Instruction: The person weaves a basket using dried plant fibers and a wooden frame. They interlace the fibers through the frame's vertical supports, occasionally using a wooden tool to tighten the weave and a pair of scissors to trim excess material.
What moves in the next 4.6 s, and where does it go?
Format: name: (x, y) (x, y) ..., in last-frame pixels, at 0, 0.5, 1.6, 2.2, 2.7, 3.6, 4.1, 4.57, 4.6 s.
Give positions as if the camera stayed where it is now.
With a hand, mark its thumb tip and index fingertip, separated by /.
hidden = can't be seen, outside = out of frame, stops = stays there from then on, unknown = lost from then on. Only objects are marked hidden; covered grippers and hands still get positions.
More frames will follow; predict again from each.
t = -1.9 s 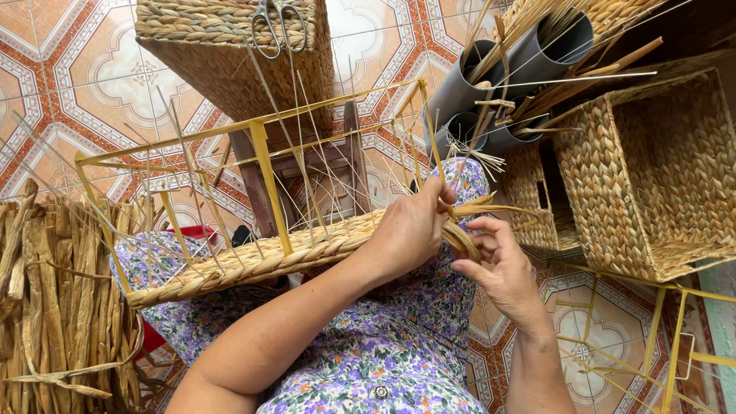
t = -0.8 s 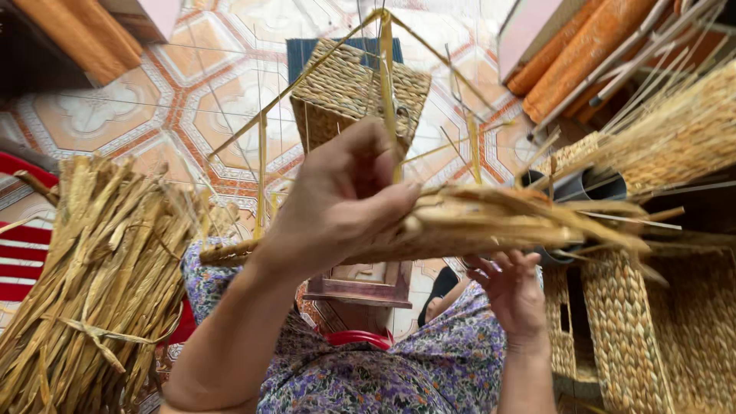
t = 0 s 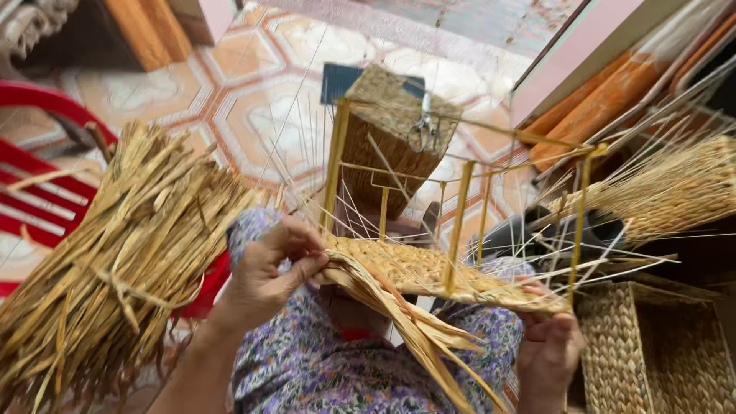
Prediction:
partly woven basket with yellow frame: (443, 236) (430, 255) (414, 253) (415, 256) (419, 250) (419, 250) (414, 254) stops
dried fiber weaving strands: (403, 316) (380, 335) (379, 310) (377, 326) (375, 321) (372, 331) (366, 341) (360, 335) (356, 336)
left hand: (326, 256)/(324, 244) (318, 300)/(319, 276) (319, 293)/(327, 284) (312, 314)/(319, 302) (338, 301)/(335, 295) (333, 292)/(341, 282) stops
right hand: (576, 317)/(542, 289) (561, 333)/(570, 312) (398, 361)/(396, 312) (346, 289)/(344, 273) (380, 342)/(372, 319) (395, 377)/(412, 357) (373, 375)/(384, 339) (385, 351)/(384, 330) (381, 356)/(380, 335)

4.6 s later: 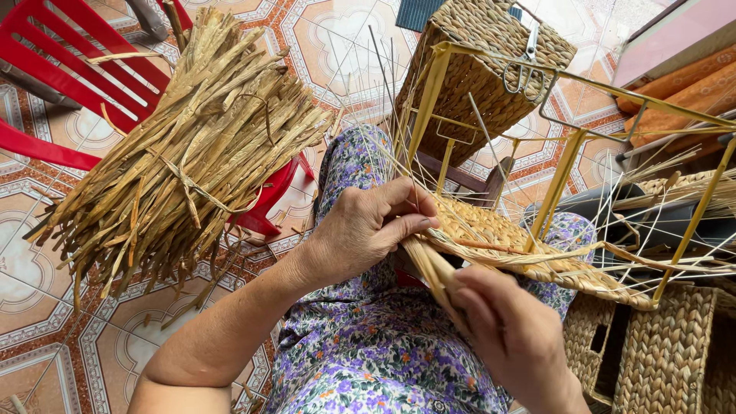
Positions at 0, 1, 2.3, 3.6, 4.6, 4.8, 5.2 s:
dried fiber weaving strands: (439, 270) (442, 257) (456, 253) (464, 257) (469, 266) (479, 248) (499, 289)
left hand: (428, 219)/(429, 211) (428, 219)/(429, 211) (418, 241)/(430, 211) (421, 246)/(434, 226) (435, 255)/(445, 248) (443, 242)/(444, 238) (436, 253)/(438, 240)
right hand: (461, 296)/(465, 275) (417, 297)/(431, 285) (444, 291)/(456, 273) (485, 268)/(442, 255) (505, 283)/(476, 241) (513, 284)/(498, 247) (463, 263)/(453, 238)

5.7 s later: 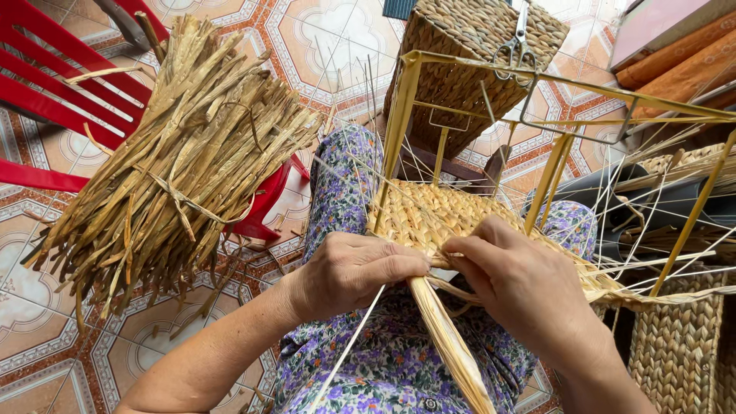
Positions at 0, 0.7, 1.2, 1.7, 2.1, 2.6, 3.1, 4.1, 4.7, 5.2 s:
dried fiber weaving strands: (446, 334) (484, 307) (474, 311) (501, 296) (499, 284) (445, 233) (445, 270) (436, 281) (463, 280) (447, 276)
left hand: (413, 272)/(425, 265) (417, 260)/(423, 245) (416, 262)/(431, 243) (414, 253)/(420, 246) (414, 252)/(420, 239) (414, 240)/(418, 237) (434, 250)/(445, 240) (440, 185)/(429, 179) (441, 251)/(437, 238) (427, 249)/(432, 242)
right hand: (455, 259)/(457, 246) (459, 271)/(448, 249) (435, 249)/(440, 227) (433, 256)/(440, 244) (445, 236)/(450, 225) (482, 245)/(472, 236) (447, 225)/(452, 208) (453, 280)/(457, 263) (480, 321)/(492, 294) (462, 304)/(474, 303)

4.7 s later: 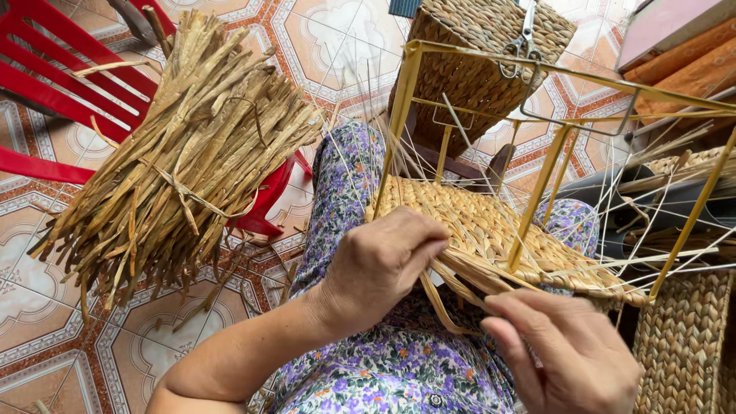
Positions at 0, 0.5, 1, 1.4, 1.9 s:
dried fiber weaving strands: (466, 276) (450, 272) (487, 256) (497, 257) (484, 277)
left hand: (444, 247)/(440, 233) (430, 245)/(435, 237) (436, 254)/(440, 252) (435, 249)/(436, 252) (457, 260)/(457, 255)
right hand: (482, 316)/(494, 290) (464, 300)/(477, 300) (480, 307)/(483, 290) (504, 245)/(492, 235) (492, 294)/(502, 267)

